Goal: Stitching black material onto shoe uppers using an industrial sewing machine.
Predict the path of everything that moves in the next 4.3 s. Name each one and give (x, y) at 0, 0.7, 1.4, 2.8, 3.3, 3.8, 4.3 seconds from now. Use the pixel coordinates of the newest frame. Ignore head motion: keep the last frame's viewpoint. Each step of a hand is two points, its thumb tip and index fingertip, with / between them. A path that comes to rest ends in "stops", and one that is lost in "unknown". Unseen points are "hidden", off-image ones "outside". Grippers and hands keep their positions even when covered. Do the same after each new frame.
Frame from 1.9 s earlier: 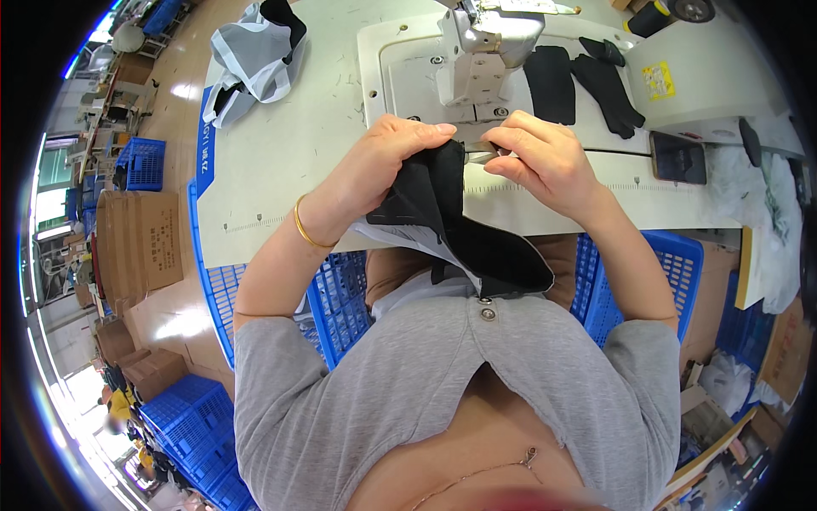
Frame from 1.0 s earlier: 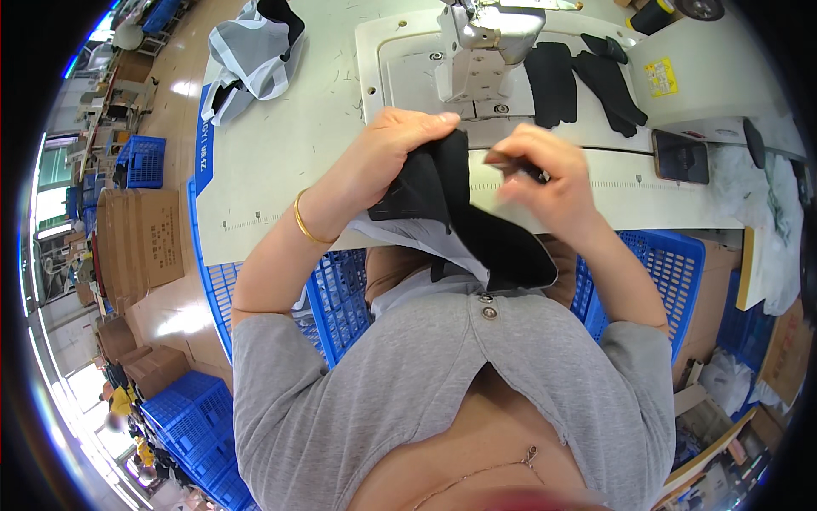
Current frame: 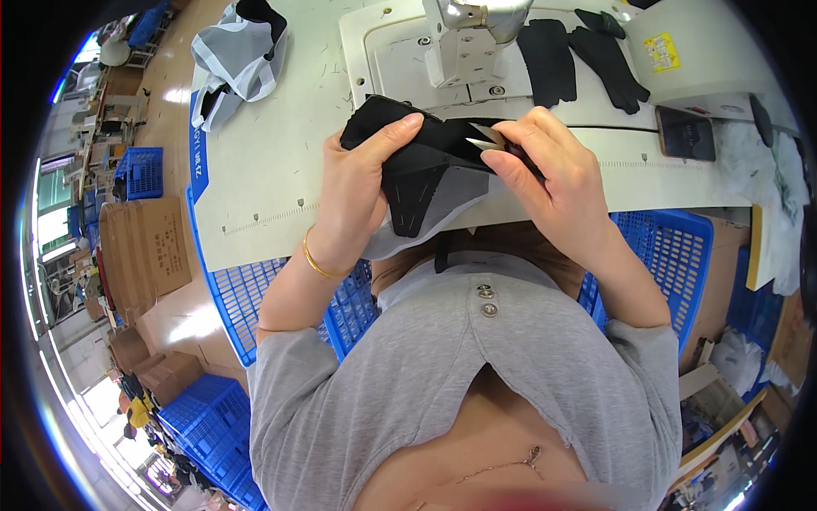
black and grey shoe upper: (431, 172) (441, 176) (438, 173) (462, 171) (469, 162) (464, 171) (464, 169)
metal thread snips: (495, 142) (472, 133) (471, 133) (504, 83) (521, 98) (470, 95) (468, 98)
left hand: (413, 119)/(417, 117) (425, 130)/(431, 129) (419, 125)/(431, 124) (441, 120)/(430, 104) (427, 102)/(425, 92) (444, 107)/(447, 92) (444, 109)/(447, 92)
right hand: (484, 163)/(501, 140) (466, 148)/(485, 130) (461, 150)/(483, 123) (473, 106)/(482, 112) (497, 107)/(512, 105) (465, 116)/(487, 92) (464, 118)/(485, 97)

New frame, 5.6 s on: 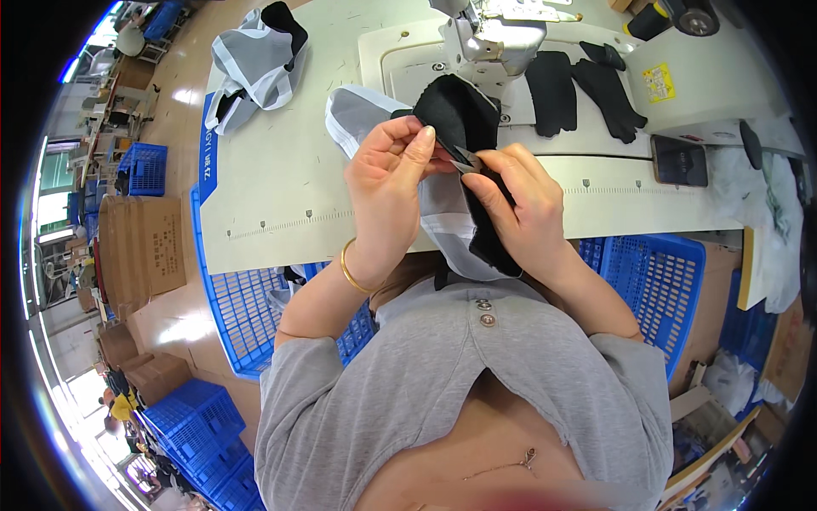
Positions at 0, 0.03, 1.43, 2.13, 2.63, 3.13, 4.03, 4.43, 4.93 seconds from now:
metal thread snips: (467, 161) (468, 161) (497, 188) (463, 158) (485, 173) (505, 166) (592, 97) (623, 136) (600, 141)
black and grey shoe upper: (259, 57) (259, 57) (259, 57) (416, 83) (433, 204) (437, 209) (440, 212) (446, 218) (452, 222)
small triangular black fabric piece: (603, 54) (603, 54) (603, 54) (603, 54) (603, 54) (603, 54) (592, 74) (580, 158) (566, 166)
left hand: (423, 131)/(426, 123) (424, 131)/(426, 124) (215, 162)/(190, 158) (369, 116)/(371, 104) (388, 181)/(393, 174) (450, 146)/(419, 128) (415, 131)/(413, 147) (421, 133)/(426, 145) (424, 145)/(431, 155)
right hand: (465, 180)/(480, 160) (465, 180)/(479, 160) (469, 187)/(472, 170) (427, 154)/(438, 113) (469, 178)/(455, 154) (477, 190)/(468, 182) (603, 112)/(608, 105) (597, 141)/(605, 137) (589, 145)/(601, 143)

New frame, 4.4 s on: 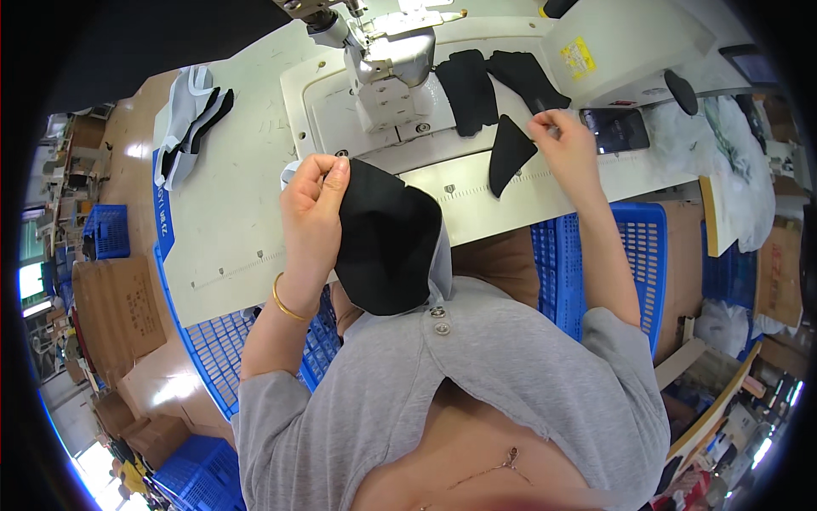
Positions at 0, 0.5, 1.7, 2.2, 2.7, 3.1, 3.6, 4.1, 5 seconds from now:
metal thread snips: (549, 119) (527, 129) (409, 176) (408, 176) (427, 188) (428, 187) (429, 154) (428, 101) (414, 119)
black and grey shoe upper: (386, 236) (386, 241) (379, 248) (380, 247) (382, 250) (384, 245) (347, 206) (333, 173) (338, 186)
small triangular black fabric piece: (509, 151) (497, 161) (374, 196) (373, 196) (379, 204) (381, 200) (361, 141) (360, 101) (367, 102)
left hand: (342, 162)/(349, 172) (346, 173)/(355, 180) (347, 184)/(361, 173) (357, 185)/(361, 172) (351, 187)/(354, 177) (352, 181)/(353, 172) (340, 110)/(345, 106) (342, 57)/(342, 45) (340, 110)/(341, 76)
right hand: (523, 130)/(532, 124) (516, 136)/(529, 131) (388, 194)/(391, 195) (392, 197)/(395, 193) (408, 200)/(411, 196) (410, 198)/(416, 196) (395, 157)/(395, 158) (396, 100)/(395, 116) (385, 105)/(387, 119)

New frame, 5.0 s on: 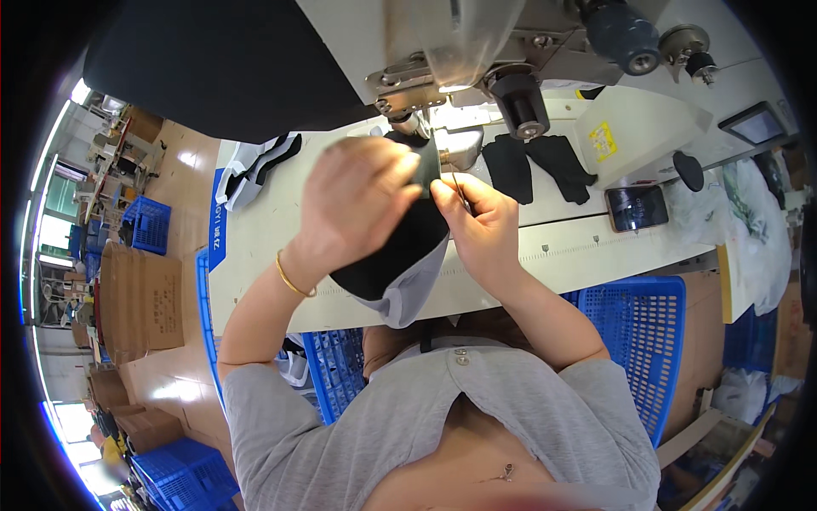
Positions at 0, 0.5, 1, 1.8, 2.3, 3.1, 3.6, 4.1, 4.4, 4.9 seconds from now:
metal thread snips: (461, 195) (470, 204) (474, 208) (471, 210) (466, 201) (474, 164) (476, 162) (467, 167) (450, 238) (451, 269)
black and grey shoe upper: (396, 243) (399, 237) (400, 241) (405, 240) (400, 233) (412, 209) (410, 203) (391, 194) (362, 235) (381, 262)
small triangular black fabric piece: (425, 176) (422, 159) (422, 157) (423, 157) (417, 151) (428, 175) (426, 165) (401, 147) (391, 195) (400, 223)
left hand: (403, 180)/(408, 154) (405, 202)/(423, 178) (415, 203)/(429, 185) (412, 208)/(428, 187) (404, 200)/(422, 180) (404, 177)/(418, 149) (400, 165)/(410, 144) (377, 155)/(379, 133) (353, 228)/(374, 180) (376, 239)/(395, 221)
right hand: (439, 182)/(439, 192) (440, 214)/(435, 200) (444, 218)/(439, 202) (443, 220)/(440, 200) (439, 209)/(436, 192) (450, 170)/(447, 168) (452, 165)/(459, 174) (443, 174)/(448, 174) (433, 240)/(421, 188) (453, 267)/(425, 241)

